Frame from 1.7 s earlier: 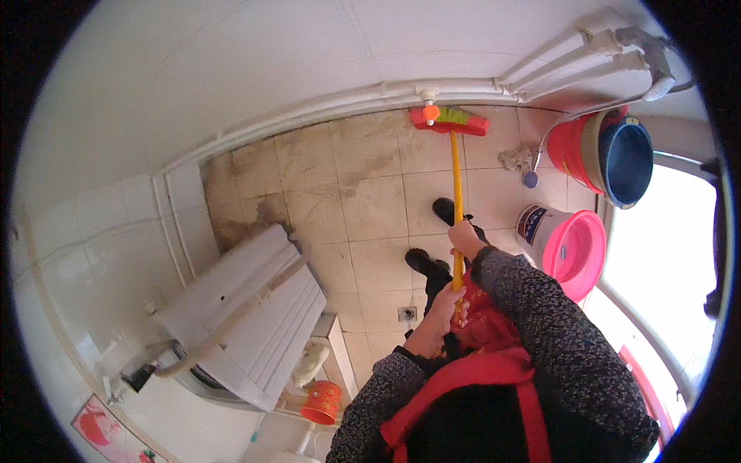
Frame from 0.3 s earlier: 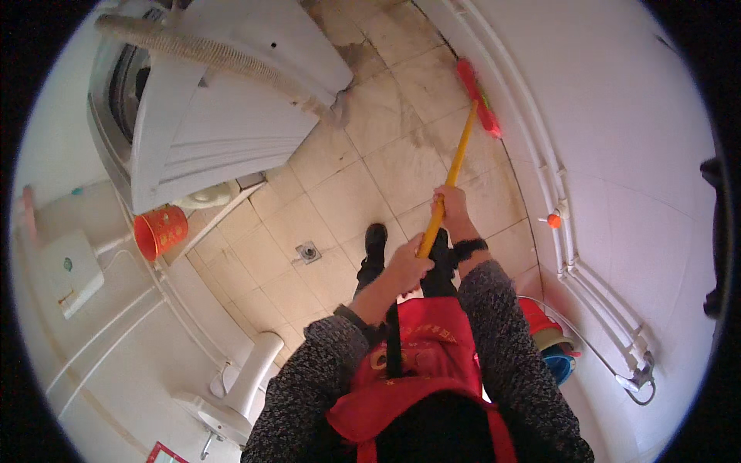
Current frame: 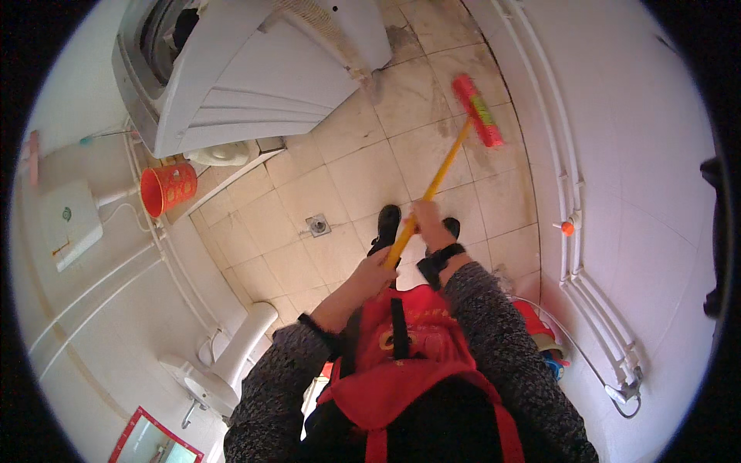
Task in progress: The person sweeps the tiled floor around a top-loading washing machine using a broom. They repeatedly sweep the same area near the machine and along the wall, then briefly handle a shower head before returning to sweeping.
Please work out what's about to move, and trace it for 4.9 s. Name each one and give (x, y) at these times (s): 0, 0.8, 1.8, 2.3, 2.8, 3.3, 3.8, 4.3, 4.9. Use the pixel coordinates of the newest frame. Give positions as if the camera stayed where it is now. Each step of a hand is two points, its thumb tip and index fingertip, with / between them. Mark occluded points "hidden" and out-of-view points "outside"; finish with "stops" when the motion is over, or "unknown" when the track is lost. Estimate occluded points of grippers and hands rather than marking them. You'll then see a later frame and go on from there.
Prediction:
red broom with yellow handle: (453, 154) (459, 176) (503, 294) (590, 255) (601, 207) stops
chrome shower head with hose: (492, 297) (492, 297) (497, 301) (490, 294) (509, 299) (509, 197) (437, 64) (459, 25) (581, 120)
left hand: (397, 274)/(395, 248) (377, 294)/(381, 274) (476, 358)/(465, 350) (619, 287)/(617, 269) (585, 262)/(578, 254) (541, 248)/(527, 253) (514, 159)/(508, 166) (563, 173)/(557, 183) (554, 321)/(561, 306)
right hand: (410, 204)/(411, 208) (404, 220)/(401, 233) (583, 350)/(587, 349) (548, 346)/(537, 347) (574, 406)/(564, 403) outside (583, 421)/(569, 429) (538, 382)/(523, 382) (590, 323)/(589, 310)

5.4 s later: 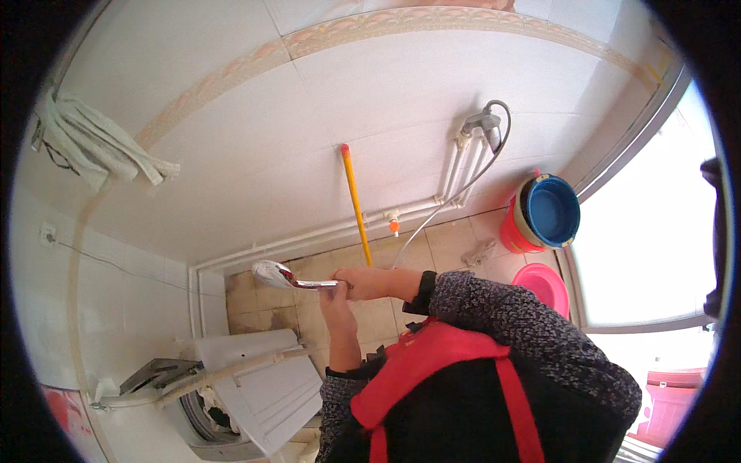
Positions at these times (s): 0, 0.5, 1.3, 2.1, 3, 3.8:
chrome shower head with hose: (284, 277) (198, 337) (189, 308) (97, 310) (126, 305) (129, 284)
metal faucet lever: (493, 138) (493, 138) (498, 135) (467, 134) stops
left hand: (341, 284)/(334, 273) (229, 319)/(238, 315) (224, 285)/(223, 294) (123, 270)/(125, 278) (154, 278)/(155, 288) (163, 265)/(163, 272)
right hand: (343, 295)/(336, 282) (519, 168)/(516, 169) (512, 160)/(514, 152) (455, 163)/(454, 149) (443, 177)/(441, 164) (435, 178)/(433, 166)

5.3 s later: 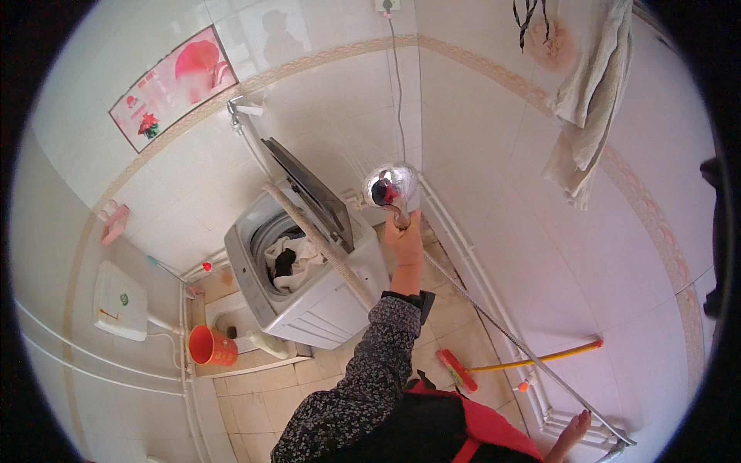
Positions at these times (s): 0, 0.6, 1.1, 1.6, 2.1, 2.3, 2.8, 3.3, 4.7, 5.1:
chrome shower head with hose: (390, 191) (445, 196) (500, 209) (509, 190) (496, 179) (499, 181) (511, 178) (511, 182) (500, 181) (499, 181)
left hand: (414, 212)/(404, 215) (451, 223)/(440, 222) (495, 241)/(483, 235) (452, 221)/(457, 213) (328, 133)/(328, 135) (316, 128)/(317, 131) (311, 125)/(314, 129) (312, 125)/(315, 130) (311, 127)/(316, 131) (317, 138)/(321, 147)
right hand: (577, 419)/(587, 411) (551, 376)/(550, 368) (531, 311)/(534, 295) (501, 226)/(499, 215) (488, 206)/(488, 203) (490, 207)/(490, 204) (502, 201)/(503, 198) (503, 204)/(504, 200) (495, 201)/(496, 198) (493, 201)/(494, 198)

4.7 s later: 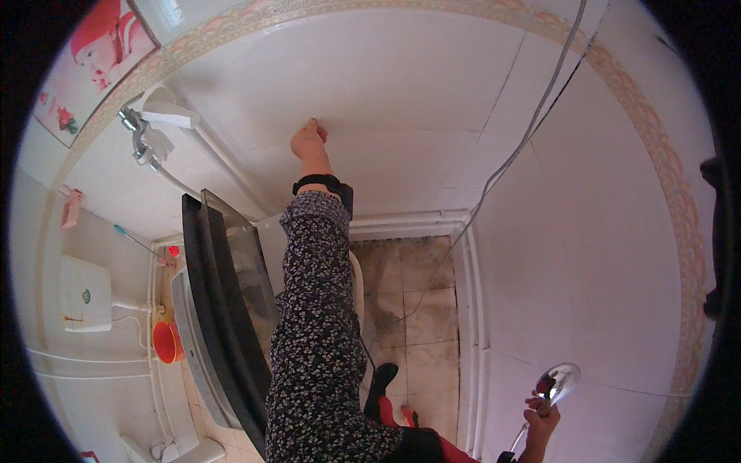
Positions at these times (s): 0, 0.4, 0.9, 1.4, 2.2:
chrome shower head with hose: (556, 384) (555, 385) (554, 387) (549, 385) (571, 403)
left hand: (311, 117)/(320, 128) (321, 133)/(326, 149) (322, 133)/(328, 148) (393, 176)/(393, 186) (486, 318)/(485, 316)
right hand: (530, 415)/(535, 404) (527, 415)/(533, 404) (525, 417)/(537, 399) (523, 414)/(536, 394) (538, 406)/(552, 398)

